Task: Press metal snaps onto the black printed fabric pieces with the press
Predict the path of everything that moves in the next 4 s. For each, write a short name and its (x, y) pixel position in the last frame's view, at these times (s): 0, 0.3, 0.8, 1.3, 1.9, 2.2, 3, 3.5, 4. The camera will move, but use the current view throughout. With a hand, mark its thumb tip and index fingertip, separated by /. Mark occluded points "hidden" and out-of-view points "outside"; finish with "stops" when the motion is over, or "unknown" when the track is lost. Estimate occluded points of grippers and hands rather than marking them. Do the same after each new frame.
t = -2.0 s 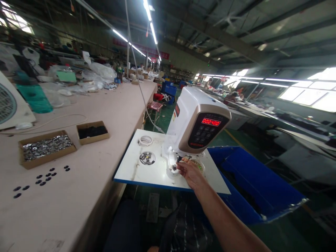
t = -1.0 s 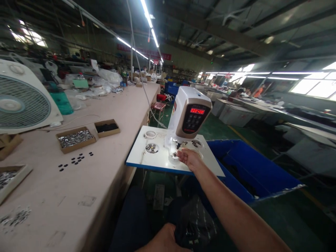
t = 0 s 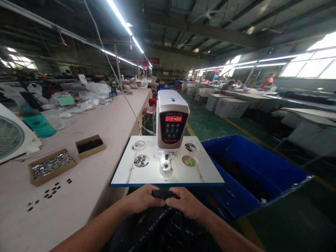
black printed fabric piece: (163, 223) (161, 210) (164, 194) (162, 184) (162, 184) (162, 184) (163, 188) stops
left hand: (165, 205)/(160, 204) (165, 190)/(164, 191) (169, 172)/(169, 173) (167, 163)/(167, 164) (167, 163)/(166, 164) (167, 163)/(163, 164) (164, 162)/(162, 164) (163, 162)/(161, 164) (161, 162)/(159, 162)
right hand: (167, 201)/(171, 204) (165, 188)/(169, 193) (167, 170)/(168, 175) (167, 161)/(168, 162) (167, 162)/(167, 162) (168, 160)/(168, 162) (168, 160)/(168, 162) (171, 159)/(171, 162) (173, 159)/(173, 160)

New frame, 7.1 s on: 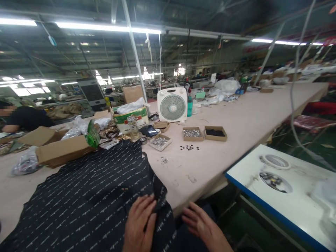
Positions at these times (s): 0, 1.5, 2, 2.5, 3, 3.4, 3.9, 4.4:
black printed fabric piece: (97, 200) (192, 237) (196, 243) (192, 244) (194, 248) outside outside outside
left hand: (153, 213)/(158, 201) (188, 204)/(193, 210) (209, 233)/(206, 221) (208, 236)/(208, 233) (198, 240)/(199, 236) (212, 234)/(219, 244) outside outside
right hand: (198, 218)/(186, 203) (221, 227)/(212, 220) (217, 229)/(221, 237) (213, 245)/(212, 233) (216, 247)/(218, 249) outside outside outside

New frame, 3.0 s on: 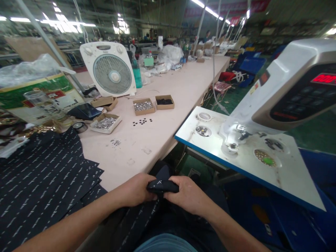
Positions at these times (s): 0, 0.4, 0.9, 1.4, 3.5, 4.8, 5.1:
black printed fabric piece: (152, 206) (168, 205) (174, 222) (175, 216) (178, 184) (191, 251) (188, 248)
small metal snap part: hidden hidden hidden hidden (157, 136) (191, 228) (189, 227)
left hand: (155, 198)/(156, 194) (163, 190)/(169, 194) (171, 235)/(174, 227) (178, 213)/(179, 214) (179, 210)/(180, 204) (183, 237)/(190, 236) (181, 234)/(189, 233)
right hand: (168, 195)/(170, 196) (185, 203)/(174, 200) (183, 214)/(186, 213) (184, 198)/(183, 199) (157, 134)/(158, 137) (193, 232)/(188, 217) (192, 232)/(184, 219)

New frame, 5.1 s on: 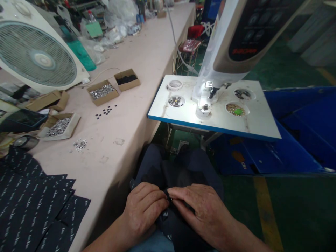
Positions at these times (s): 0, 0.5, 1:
black printed fabric piece: (171, 217) (171, 213) (171, 196)
left hand: (161, 209)/(170, 204) (161, 201)/(168, 202) (170, 200)/(168, 199)
right hand: (174, 201)/(164, 194) (180, 219)/(167, 186) (180, 200)/(165, 184)

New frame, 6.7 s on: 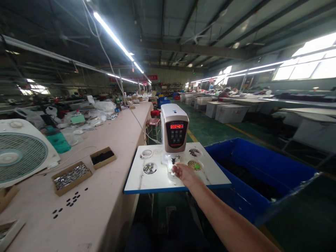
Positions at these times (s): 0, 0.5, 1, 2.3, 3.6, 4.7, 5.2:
black printed fabric piece: hidden (177, 243) (177, 230) (177, 198) (176, 202) hidden hidden
right hand: (174, 163)/(176, 164) (176, 227)/(166, 208) (179, 198)/(178, 200) (174, 164)/(174, 167) (175, 166)/(175, 168) unknown

